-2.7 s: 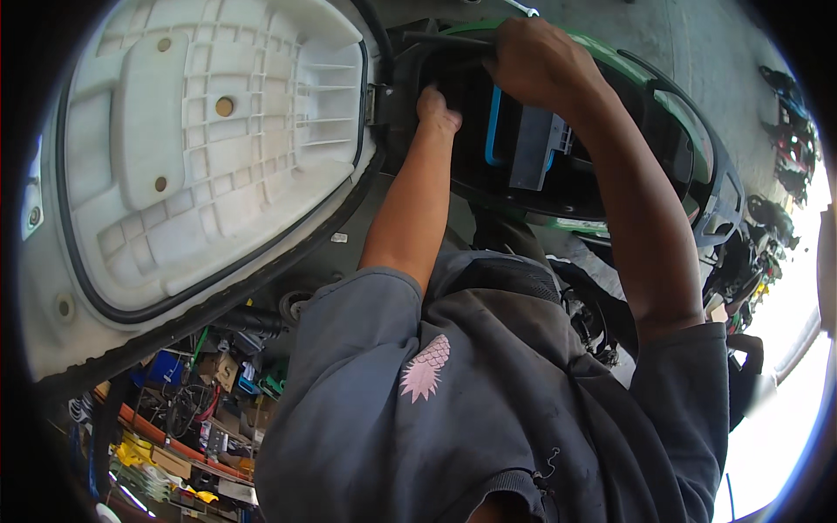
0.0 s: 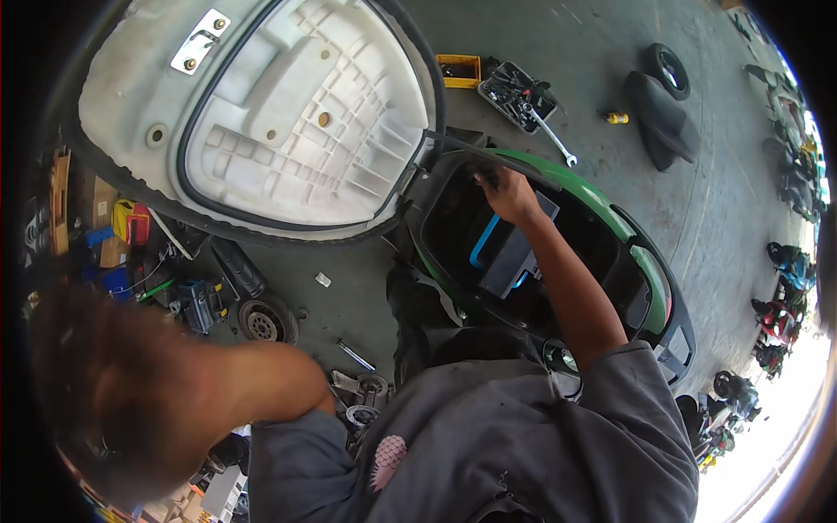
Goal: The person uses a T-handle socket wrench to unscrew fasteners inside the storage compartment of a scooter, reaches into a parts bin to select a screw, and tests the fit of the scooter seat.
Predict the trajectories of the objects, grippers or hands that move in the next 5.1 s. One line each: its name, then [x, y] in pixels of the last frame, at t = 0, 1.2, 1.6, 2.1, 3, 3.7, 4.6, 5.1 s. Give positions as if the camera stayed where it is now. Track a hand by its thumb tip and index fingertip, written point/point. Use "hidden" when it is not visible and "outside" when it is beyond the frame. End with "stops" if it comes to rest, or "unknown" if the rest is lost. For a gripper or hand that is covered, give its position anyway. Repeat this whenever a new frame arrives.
black T-handle socket wrench: [487, 160] [504, 172] [505, 169] [503, 165] [481, 171] hidden [536, 356] [533, 454]
right hand: [479, 178]/[479, 165] [472, 114]/[478, 105] [543, 219]/[544, 205] [524, 161]/[493, 132] [462, 187]/[470, 199] [442, 170]/[441, 156] [542, 384]/[555, 371] [535, 454]/[528, 458]

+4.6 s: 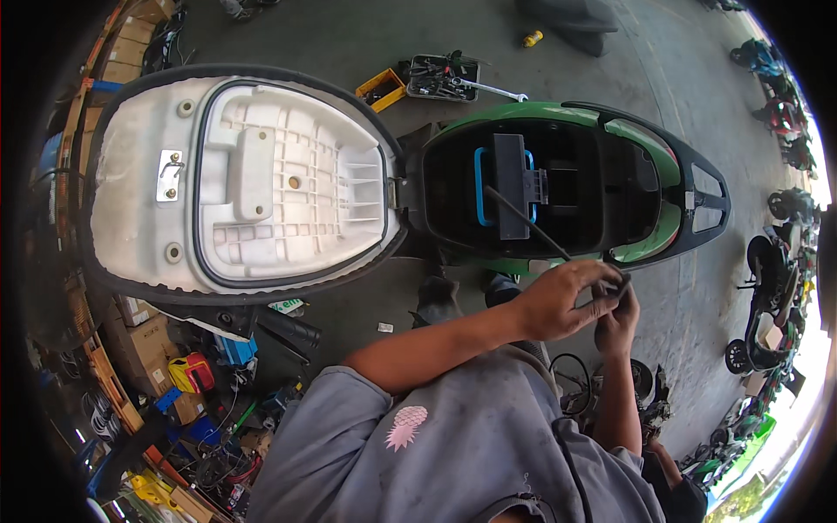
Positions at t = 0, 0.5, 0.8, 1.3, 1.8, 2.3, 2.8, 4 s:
black T-handle socket wrench: [575, 261] [647, 370] [668, 377] [702, 255] [701, 136] [579, 54] [551, 87] [546, 88]
left hand: [614, 303]/[618, 281] [593, 246]/[586, 236] [612, 160]/[579, 147] [613, 181]/[584, 173] [626, 177]/[597, 172] [598, 147]/[597, 169] [493, 92]/[488, 96] [456, 103]/[452, 102]
right hand: [600, 285]/[605, 268] [648, 369]/[645, 377] [664, 384]/[663, 390] [709, 295]/[708, 307] [708, 142]/[710, 141] [590, 59]/[596, 63] [564, 83]/[571, 93] [560, 84]/[561, 89]

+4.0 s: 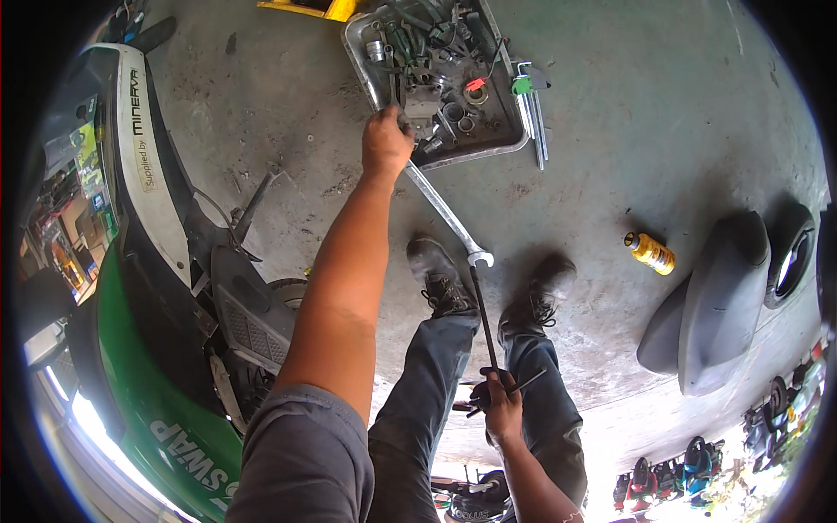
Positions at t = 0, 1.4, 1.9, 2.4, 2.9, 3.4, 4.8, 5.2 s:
black T-handle socket wrench: [488, 333] [479, 318] stops
yellow plastic parts bin: [309, 7] [303, 117] [336, 131] [352, 168] [355, 179] [358, 176] [361, 193] [378, 206]
large silver combination spanner: [438, 203] [507, 201] stops
left hand: [404, 127]/[399, 117] [325, 71]/[332, 80] [356, 145]/[350, 110] [399, 188]/[386, 171] [402, 197]/[401, 189] [397, 185]/[393, 173] [391, 205]/[363, 172] [406, 199]/[392, 194]
right hand: [492, 375]/[482, 373] [491, 360]/[483, 359] stops

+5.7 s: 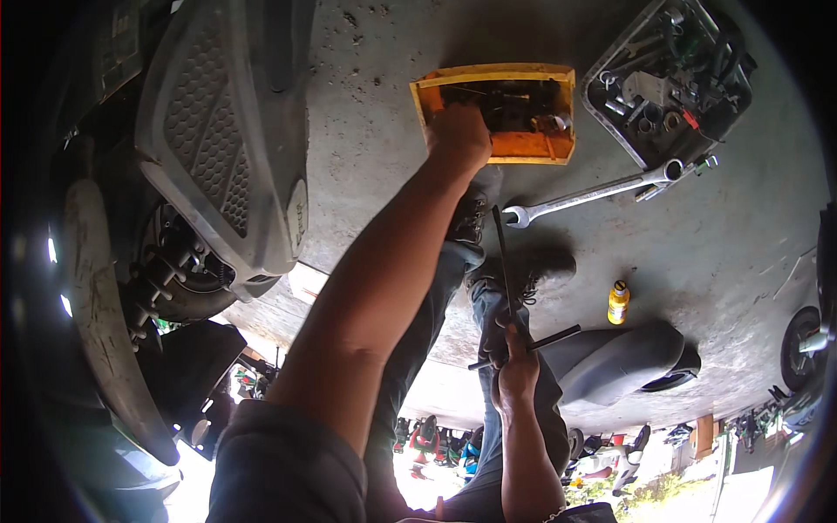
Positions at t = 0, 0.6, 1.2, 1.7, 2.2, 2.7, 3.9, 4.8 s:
left hand: [485, 135]/[466, 124] [553, 127]/[539, 108] [454, 129]/[448, 118] [543, 126]/[506, 103] [455, 120]/[433, 108] [483, 106]/[496, 99] [508, 101]/[503, 86] [490, 119]/[508, 112]

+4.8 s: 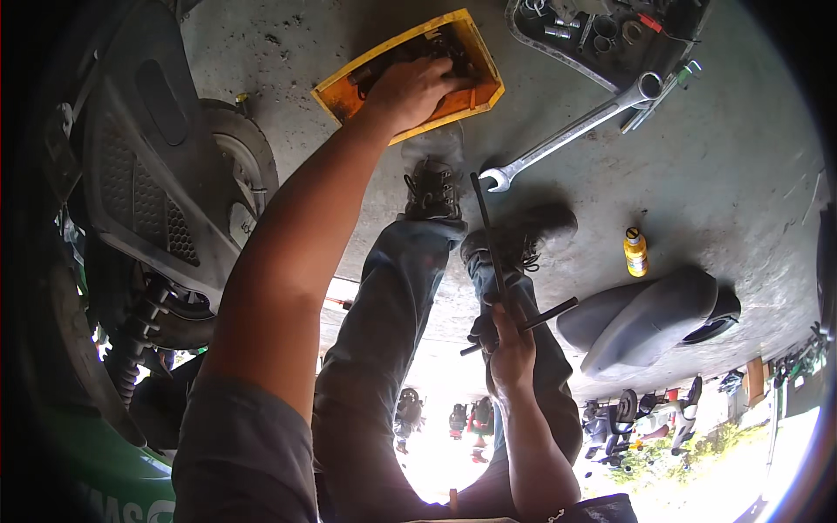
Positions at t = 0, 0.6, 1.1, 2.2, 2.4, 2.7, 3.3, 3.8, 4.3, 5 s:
black T-handle socket wrench: [493, 252] [494, 250] [499, 250] [497, 251] [495, 252] [508, 262] outside outside outside [94, 451]
small metal socket: hidden hidden hidden [427, 71] [428, 76] [419, 84] hidden outside [217, 505] [86, 428]
left hand: [431, 87]/[449, 75] [469, 76]/[446, 71] [420, 83]/[403, 73] [436, 72]/[437, 65] [430, 78]/[435, 68] [423, 81]/[428, 68] unknown
right hand: [499, 307]/[487, 300] [501, 307]/[487, 300] [506, 307]/[493, 302] [503, 309]/[489, 302] [501, 310]/[487, 303] [535, 334]/[515, 329] outside outside outside [101, 484]/[96, 478]

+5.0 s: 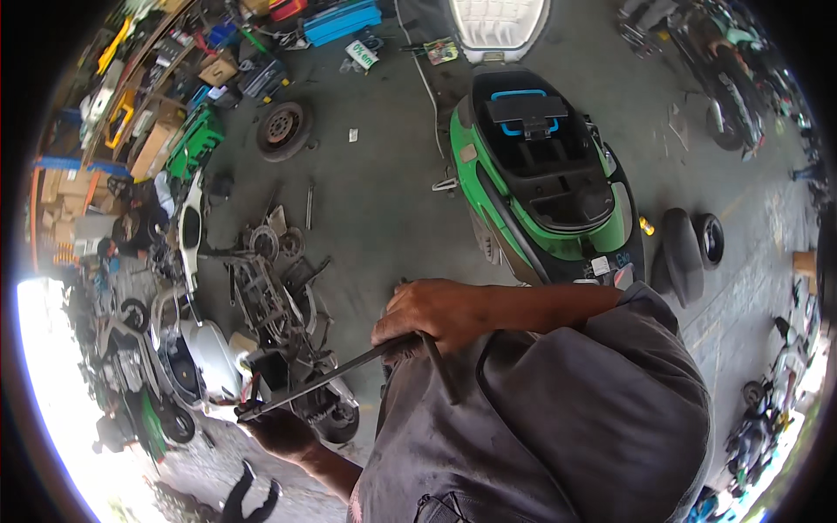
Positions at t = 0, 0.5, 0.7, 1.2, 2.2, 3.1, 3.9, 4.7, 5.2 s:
black T-handle socket wrench: [343, 370] [364, 144] [436, 129] [486, 130] [459, 104] [458, 84] [480, 78] [491, 55] [488, 70]
small metal socket: [249, 414] [300, 117] [404, 101] [486, 119] hidden hidden hidden hidden hidden
left hand: [240, 425]/[239, 404] [286, 113]/[298, 109] [398, 89]/[403, 93] [490, 120]/[486, 118] [487, 109]/[485, 118] [478, 100]/[477, 100] [485, 99]/[487, 98] [485, 70]/[492, 70] [488, 80]/[494, 79]
right hand: [391, 357]/[384, 342] [401, 164]/[414, 160] [452, 136]/[462, 141] [485, 118]/[487, 134] [463, 90]/[466, 97] [465, 67]/[467, 76] [484, 49]/[493, 45] [502, 47]/[512, 44] [494, 76]/[507, 84]

